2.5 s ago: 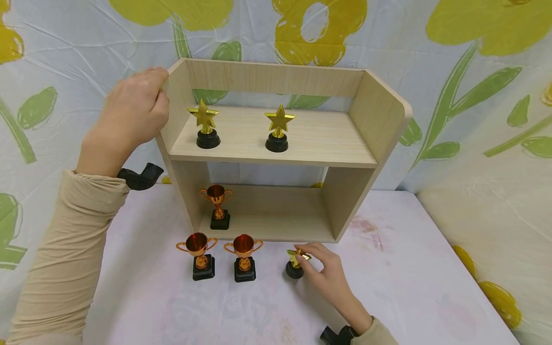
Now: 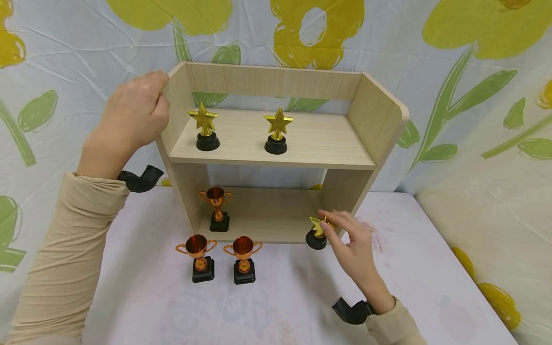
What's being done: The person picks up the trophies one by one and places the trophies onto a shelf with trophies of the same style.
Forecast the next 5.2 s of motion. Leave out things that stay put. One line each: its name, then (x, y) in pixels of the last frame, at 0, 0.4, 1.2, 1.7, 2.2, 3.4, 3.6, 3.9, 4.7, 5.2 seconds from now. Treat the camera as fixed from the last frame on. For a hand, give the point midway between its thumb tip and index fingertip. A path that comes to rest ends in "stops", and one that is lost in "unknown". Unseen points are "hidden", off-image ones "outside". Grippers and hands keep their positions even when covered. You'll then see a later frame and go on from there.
gold star trophy: (318, 231) (321, 225) (328, 216) (331, 211) (334, 206) (340, 192) (342, 188) (344, 182) (348, 160) (348, 149)
right hand: (330, 220) (333, 216) (341, 205) (345, 198) (347, 193) (353, 175) (355, 171) (358, 163) (363, 140) (364, 128)

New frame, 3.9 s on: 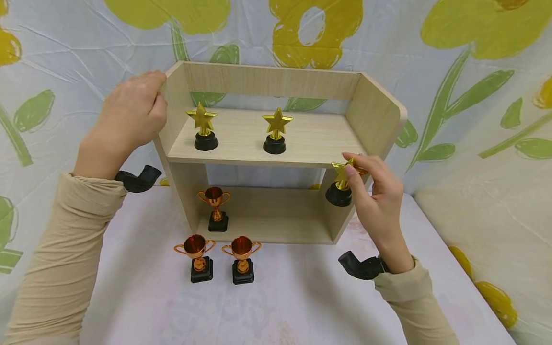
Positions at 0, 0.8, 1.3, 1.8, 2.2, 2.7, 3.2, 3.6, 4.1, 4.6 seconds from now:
gold star trophy: (342, 182) (347, 160) (347, 149) (345, 141) (342, 136) stops
right hand: (356, 163) (362, 140) (362, 128) (360, 119) (359, 116) stops

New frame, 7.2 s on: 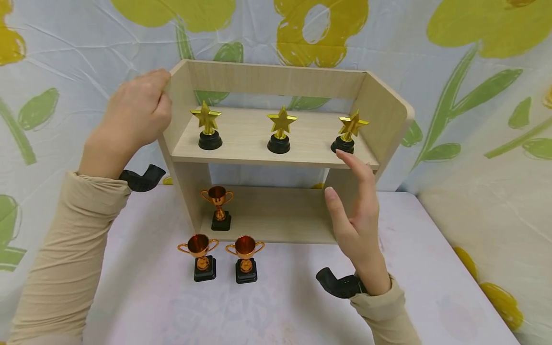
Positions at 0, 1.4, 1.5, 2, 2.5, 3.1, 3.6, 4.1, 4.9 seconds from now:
right hand: (344, 169) (291, 216) (289, 218) (275, 226) (262, 236) (252, 245) stops

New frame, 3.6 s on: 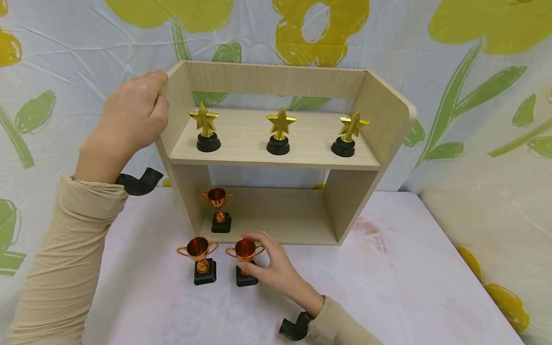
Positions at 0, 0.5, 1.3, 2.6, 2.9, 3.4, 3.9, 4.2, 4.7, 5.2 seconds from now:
bronze cup trophy: (246, 263) (245, 264) (246, 261) (253, 245) (255, 240) (258, 233) (261, 225) (263, 221) (268, 215) (269, 213)
right hand: (250, 251) (250, 250) (251, 248) (258, 232) (261, 227) (265, 219) (267, 211) (269, 207) (274, 200) (275, 198)

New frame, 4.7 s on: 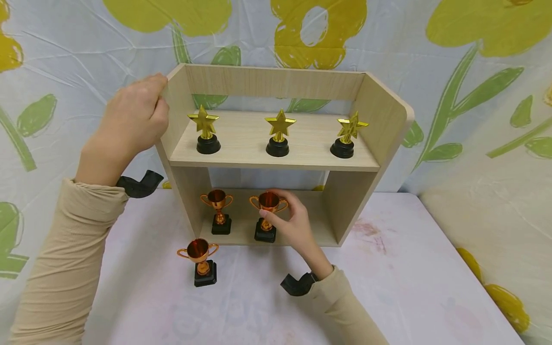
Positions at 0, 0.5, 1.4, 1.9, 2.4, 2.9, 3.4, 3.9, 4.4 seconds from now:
right hand: (274, 202) (275, 200) (276, 200) (278, 200) (279, 200) (279, 199) (281, 195) (284, 191) (277, 193)

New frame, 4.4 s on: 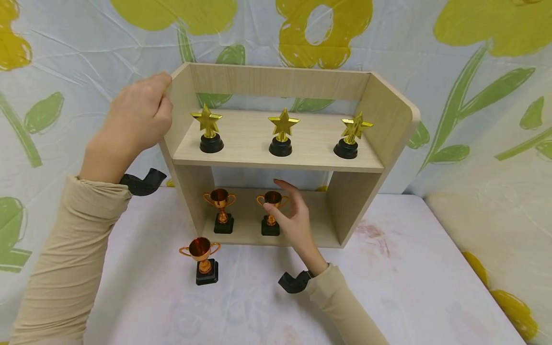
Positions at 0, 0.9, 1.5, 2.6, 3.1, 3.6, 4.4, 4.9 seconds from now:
right hand: (280, 193) (259, 206) (243, 213) (211, 239) (207, 246) stops

